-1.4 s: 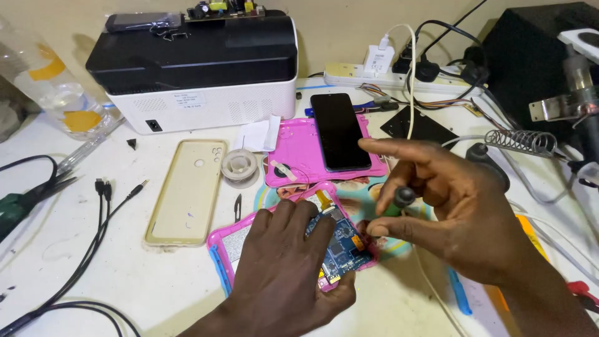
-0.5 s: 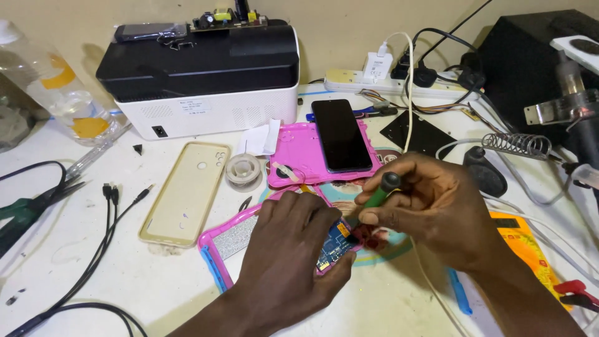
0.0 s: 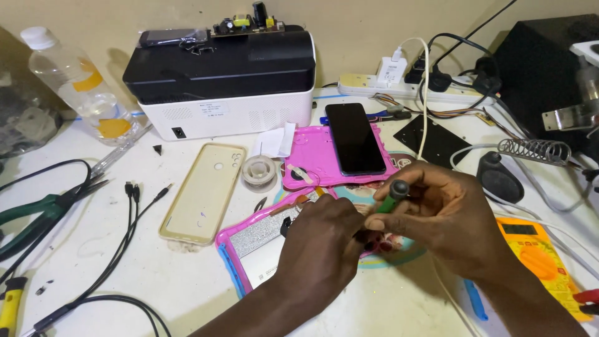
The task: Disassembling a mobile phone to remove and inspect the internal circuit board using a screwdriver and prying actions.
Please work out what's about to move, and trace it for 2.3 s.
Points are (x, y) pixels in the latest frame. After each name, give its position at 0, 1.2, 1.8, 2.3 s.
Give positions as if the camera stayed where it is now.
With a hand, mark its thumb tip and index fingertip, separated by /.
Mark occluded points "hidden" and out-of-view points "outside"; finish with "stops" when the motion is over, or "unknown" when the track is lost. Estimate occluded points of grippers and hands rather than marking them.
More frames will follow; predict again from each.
green screwdriver with black cap: (387, 205) (388, 193) (419, 168) (418, 168)
left hand: (355, 241)/(360, 239) (350, 242)/(373, 227) (354, 210)/(354, 222) (302, 158)/(306, 165)
right hand: (372, 227)/(387, 200) (378, 212)/(377, 198) (413, 189)/(411, 153) (405, 181)/(420, 162)

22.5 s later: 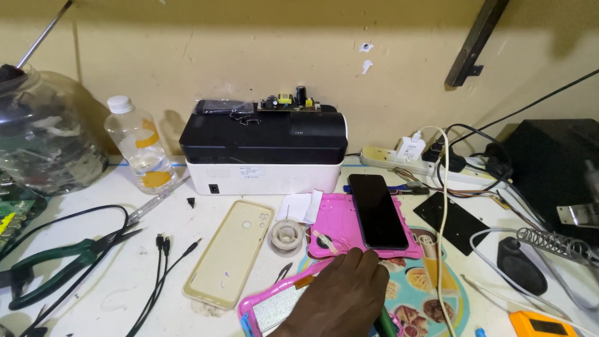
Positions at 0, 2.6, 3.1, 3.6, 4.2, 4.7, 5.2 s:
green screwdriver with black cap: (385, 323) (354, 265) (329, 224) (348, 249) (446, 270) (410, 276) (411, 288)
blue circuit board: hidden (358, 321) (358, 321) (358, 321) (358, 321) (373, 325) (366, 321)
left hand: (369, 289)/(371, 286) (347, 264)/(356, 262) (310, 220)/(320, 219) (327, 242)/(336, 239) outside/(351, 290) outside/(349, 301) outside/(361, 278)

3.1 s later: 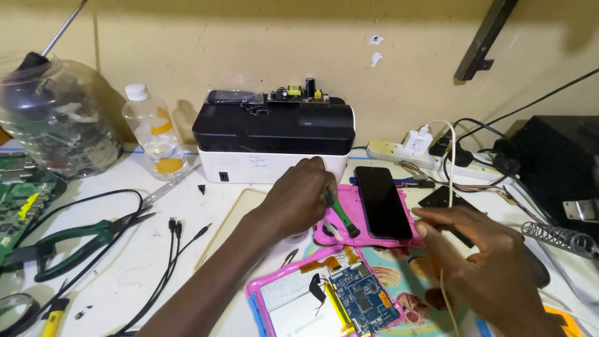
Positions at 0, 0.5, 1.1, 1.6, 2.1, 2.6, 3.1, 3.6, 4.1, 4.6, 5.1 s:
green screwdriver with black cap: (339, 211) (358, 234) (454, 256) (418, 261) (419, 272) (431, 272) (389, 309) (351, 328) (360, 314) (373, 307) (351, 315)
blue circuit board: (362, 298) (362, 298) (362, 298) (381, 306) (374, 301) (366, 295) (353, 281) (353, 276) stops
left hand: (321, 206)/(331, 206) (337, 227)/(347, 224) (378, 335)/(359, 273) (394, 332)/(358, 283) (392, 332)/(370, 261) (361, 278)/(364, 273) (355, 274)/(357, 249) (355, 272)/(358, 249) (355, 273)/(363, 257) (355, 273)/(363, 256) (357, 273)/(366, 266)
right hand: (422, 230)/(417, 210) (405, 261)/(402, 223) (447, 232)/(438, 258) (396, 260)/(400, 290) (377, 293)/(402, 290) (382, 281)/(427, 287) (366, 314)/(369, 314) (359, 335)/(356, 307) (364, 328)/(363, 308) (363, 325)/(374, 316) (354, 326)/(355, 297)

